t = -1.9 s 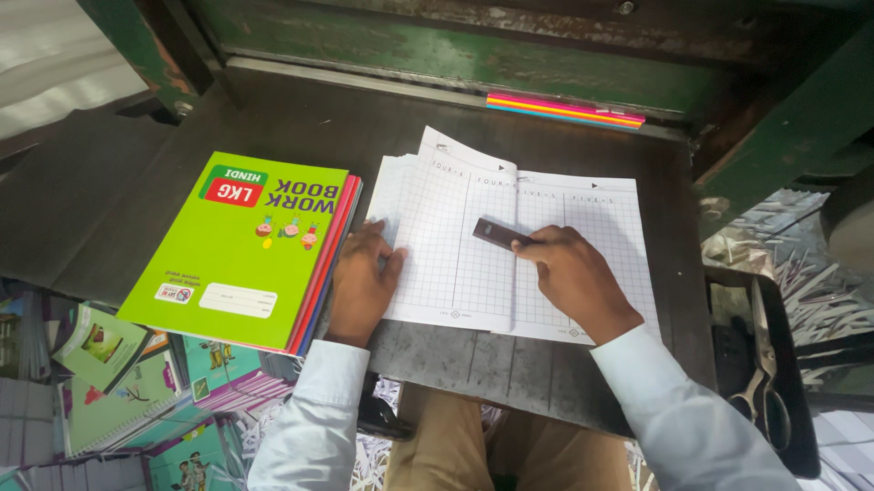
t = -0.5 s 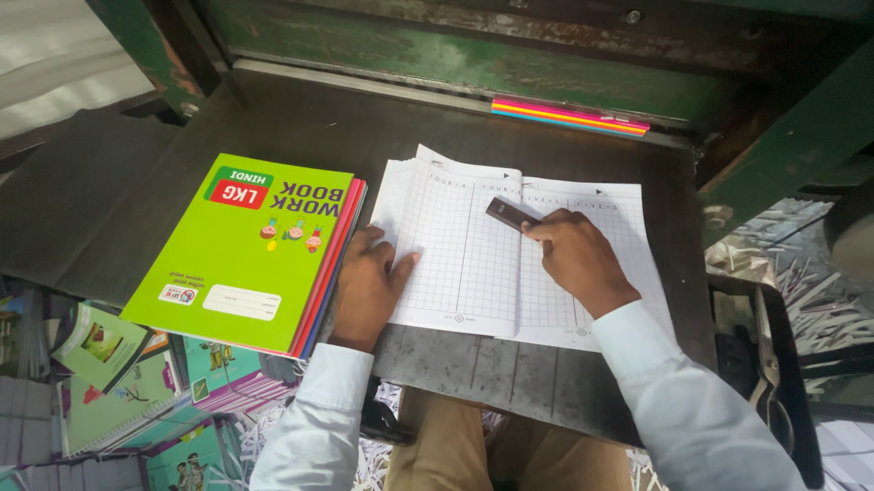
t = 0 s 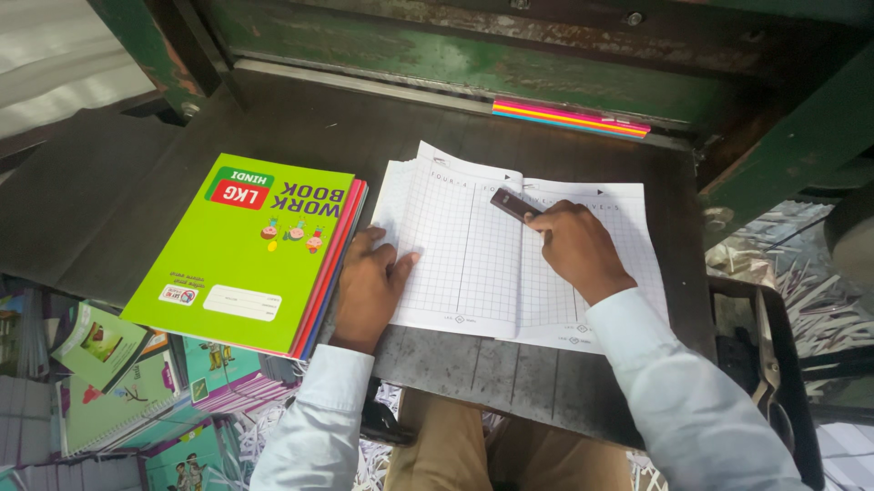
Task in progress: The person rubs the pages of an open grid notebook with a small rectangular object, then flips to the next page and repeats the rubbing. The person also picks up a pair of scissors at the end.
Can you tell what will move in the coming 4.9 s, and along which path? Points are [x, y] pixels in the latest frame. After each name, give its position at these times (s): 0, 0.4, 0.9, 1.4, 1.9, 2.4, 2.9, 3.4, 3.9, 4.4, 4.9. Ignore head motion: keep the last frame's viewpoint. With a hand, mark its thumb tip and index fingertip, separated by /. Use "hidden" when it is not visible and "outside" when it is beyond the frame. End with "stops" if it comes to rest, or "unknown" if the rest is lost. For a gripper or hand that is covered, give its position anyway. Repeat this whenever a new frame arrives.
dark brown rectangular bar: [520, 209] [520, 197] [523, 187] [526, 178] [525, 177] [520, 193] [517, 207] [515, 216] [514, 228] [512, 238] [510, 248]
right hand: [547, 230]/[527, 221] [547, 218]/[530, 210] [547, 214]/[532, 197] [548, 202]/[531, 188] [543, 201]/[533, 188] [546, 215]/[533, 194] [543, 224]/[531, 203] [546, 233]/[529, 216] [546, 242]/[527, 226] [545, 253]/[526, 235] [543, 264]/[525, 245]

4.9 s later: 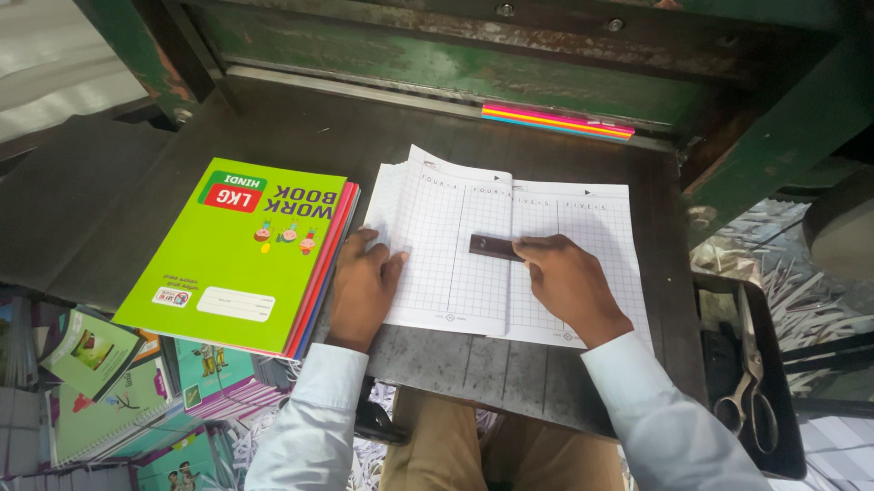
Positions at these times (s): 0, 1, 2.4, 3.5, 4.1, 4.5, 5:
dark brown rectangular bar: [501, 248] [499, 273] [494, 316] [493, 338] [612, 257] [663, 256] [661, 261]
right hand: [533, 263]/[516, 246] [533, 284]/[514, 269] [532, 327]/[511, 310] [533, 351]/[512, 326] [621, 289]/[626, 267] [660, 280]/[668, 264] [659, 292]/[670, 274]

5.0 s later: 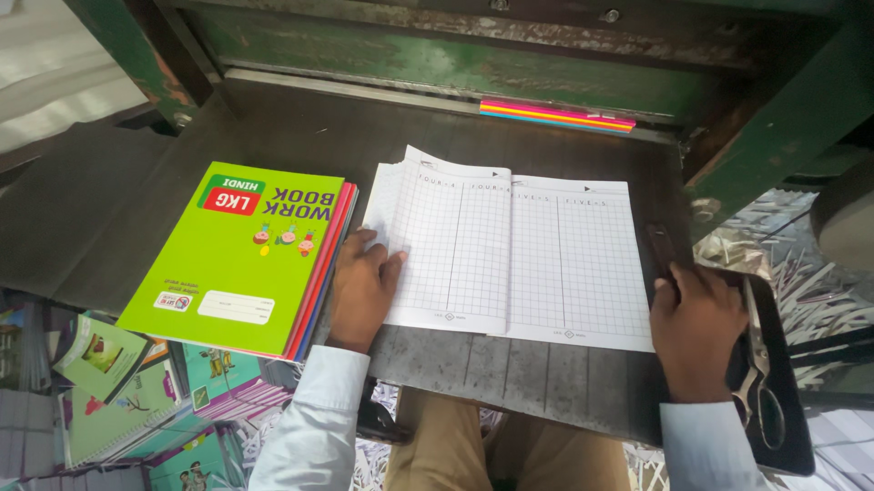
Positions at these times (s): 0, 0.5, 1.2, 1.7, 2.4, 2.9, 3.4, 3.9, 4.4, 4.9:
left hand: [399, 257]/[384, 263] [398, 258]/[383, 264] [398, 256]/[383, 262] [401, 256]/[383, 267] [404, 258]/[385, 264] [406, 258]/[388, 257] [393, 266]/[407, 255] [399, 270]/[408, 258] stops
right hand: [663, 286]/[675, 268] [628, 310]/[641, 306] [625, 302]/[642, 286] [634, 302]/[648, 295] [639, 291]/[650, 310] [634, 278]/[629, 300] [584, 273]/[580, 300] [513, 267]/[515, 290] [466, 271]/[472, 281] [433, 279]/[440, 278]

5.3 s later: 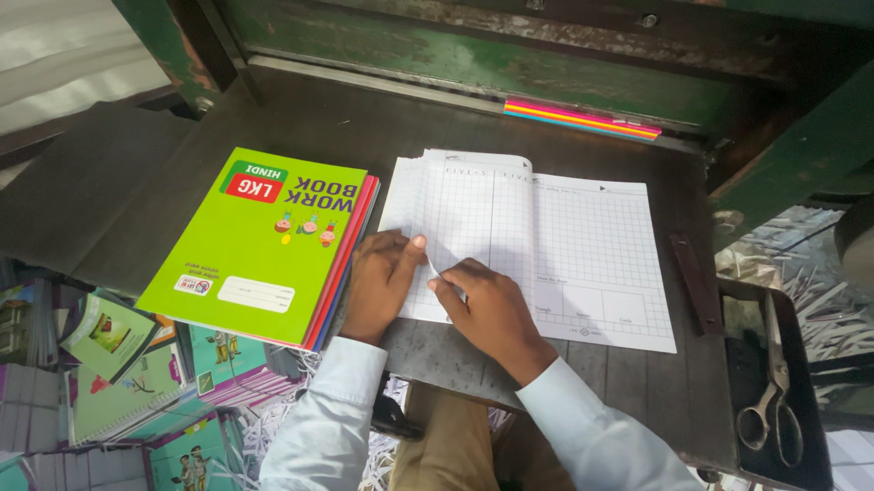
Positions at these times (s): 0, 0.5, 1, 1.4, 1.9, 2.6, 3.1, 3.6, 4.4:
dark brown rectangular bar: [695, 284] [695, 284] [695, 284] [695, 284] [695, 284] [695, 284] [695, 284] [695, 284] [691, 251]
left hand: [421, 242]/[421, 257] [419, 261]/[413, 255] [414, 256]/[409, 251] [426, 253]/[406, 258] [422, 252]/[403, 260] [418, 249]/[400, 255] [417, 250]/[398, 255] [418, 255]/[403, 252] [418, 254]/[407, 252]
right hand: [435, 286]/[442, 282] [443, 292]/[453, 287] [511, 262]/[522, 234] [489, 280]/[514, 236] [477, 291]/[509, 240] [490, 274]/[517, 234] [491, 275]/[514, 239] [499, 269]/[517, 243] [643, 258]/[671, 234]

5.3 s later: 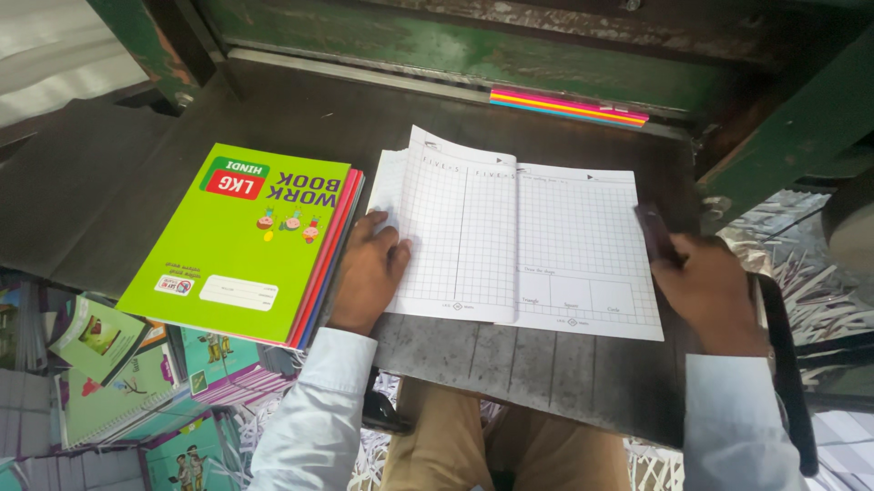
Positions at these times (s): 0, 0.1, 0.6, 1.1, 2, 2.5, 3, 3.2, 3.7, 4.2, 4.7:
dark brown rectangular bar: [658, 237] [639, 233] [527, 249] [513, 257] [512, 241] [512, 230] [511, 220] [512, 214] [512, 206] [512, 196] [513, 183]
right hand: [657, 261]/[666, 237] [643, 262]/[645, 236] [550, 277]/[530, 238] [538, 280]/[515, 251] [537, 263]/[515, 243] [537, 252]/[517, 233] [535, 242]/[516, 225] [535, 237]/[516, 221] [536, 227]/[519, 212] [531, 216]/[519, 203] [534, 206]/[519, 191]

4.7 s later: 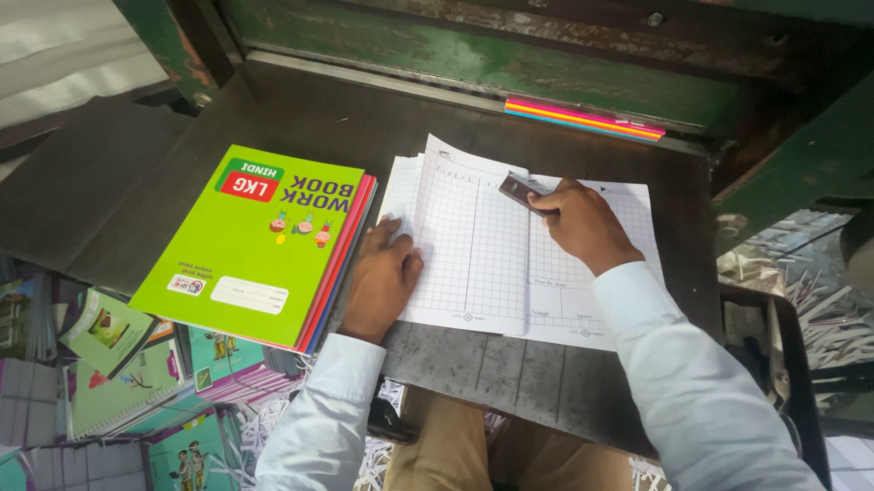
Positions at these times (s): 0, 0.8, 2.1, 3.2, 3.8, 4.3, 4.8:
dark brown rectangular bar: [526, 194] [525, 180] [521, 180] [517, 213] [515, 236] [511, 248] [511, 256]
right hand: [545, 216]/[531, 201] [542, 196]/[531, 182] [548, 197]/[529, 180] [538, 229]/[529, 213] [541, 250]/[528, 235] [537, 262]/[525, 245] [536, 269]/[523, 255]

